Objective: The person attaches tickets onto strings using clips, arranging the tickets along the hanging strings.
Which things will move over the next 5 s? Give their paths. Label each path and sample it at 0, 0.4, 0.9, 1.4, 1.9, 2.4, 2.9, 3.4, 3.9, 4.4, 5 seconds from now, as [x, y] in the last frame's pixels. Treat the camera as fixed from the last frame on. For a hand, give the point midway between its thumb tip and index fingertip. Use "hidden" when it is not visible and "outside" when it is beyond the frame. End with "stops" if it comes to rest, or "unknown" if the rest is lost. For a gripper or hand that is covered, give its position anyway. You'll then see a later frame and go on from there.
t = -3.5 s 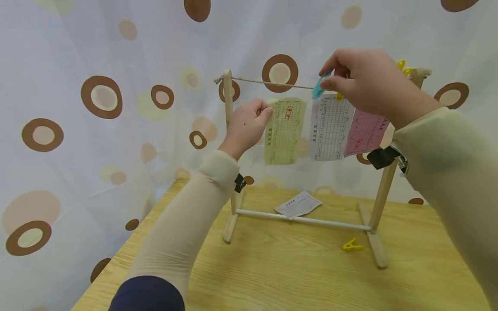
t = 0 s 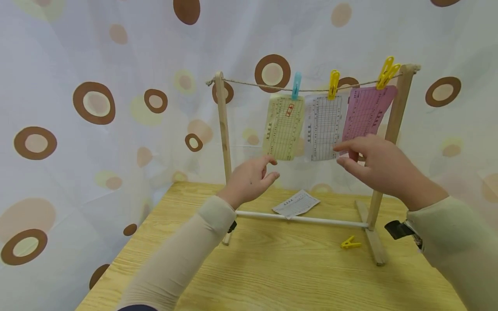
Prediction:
white paper ticket: [296, 204] [296, 204] [296, 204] [299, 204] [297, 204] [296, 212] [303, 218] [302, 231] [304, 247] [306, 247] [303, 250]
left hand: [283, 168] [287, 192] [287, 210] [289, 214] [291, 215] [290, 229] [294, 236] [296, 225] [303, 220] [312, 232] [305, 235]
right hand: [338, 158] [346, 190] [356, 223] [358, 236] [355, 241] stops

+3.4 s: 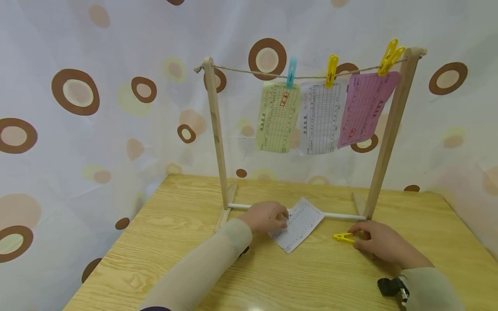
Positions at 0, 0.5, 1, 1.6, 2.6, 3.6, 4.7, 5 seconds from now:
white paper ticket: [297, 225] [300, 240] [302, 240] [298, 244] [291, 227] [275, 197] [241, 135] [233, 122]
yellow clothespin: [343, 238] [344, 237] [344, 236] [346, 238] [350, 222] [341, 189] [286, 83] [265, 66]
left hand: [292, 219] [299, 214] [308, 225] [300, 228] [290, 212] [267, 189] [232, 135] [226, 122]
right hand: [351, 235] [350, 235] [351, 235] [352, 236] [354, 220] [349, 188] [302, 82] [283, 62]

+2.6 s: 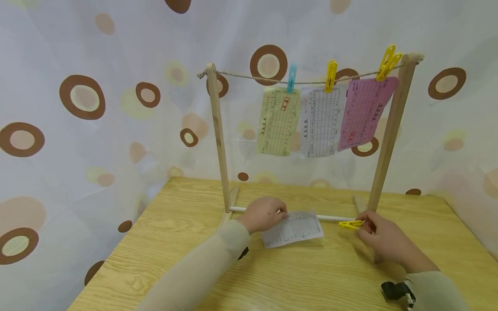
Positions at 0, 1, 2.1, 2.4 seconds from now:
white paper ticket: [293, 230] [276, 200] [242, 139] [235, 126]
yellow clothespin: [351, 225] [341, 190] [290, 88] [269, 72]
left hand: [292, 214] [268, 192] [234, 138] [228, 126]
right hand: [355, 223] [349, 190] [302, 87] [283, 67]

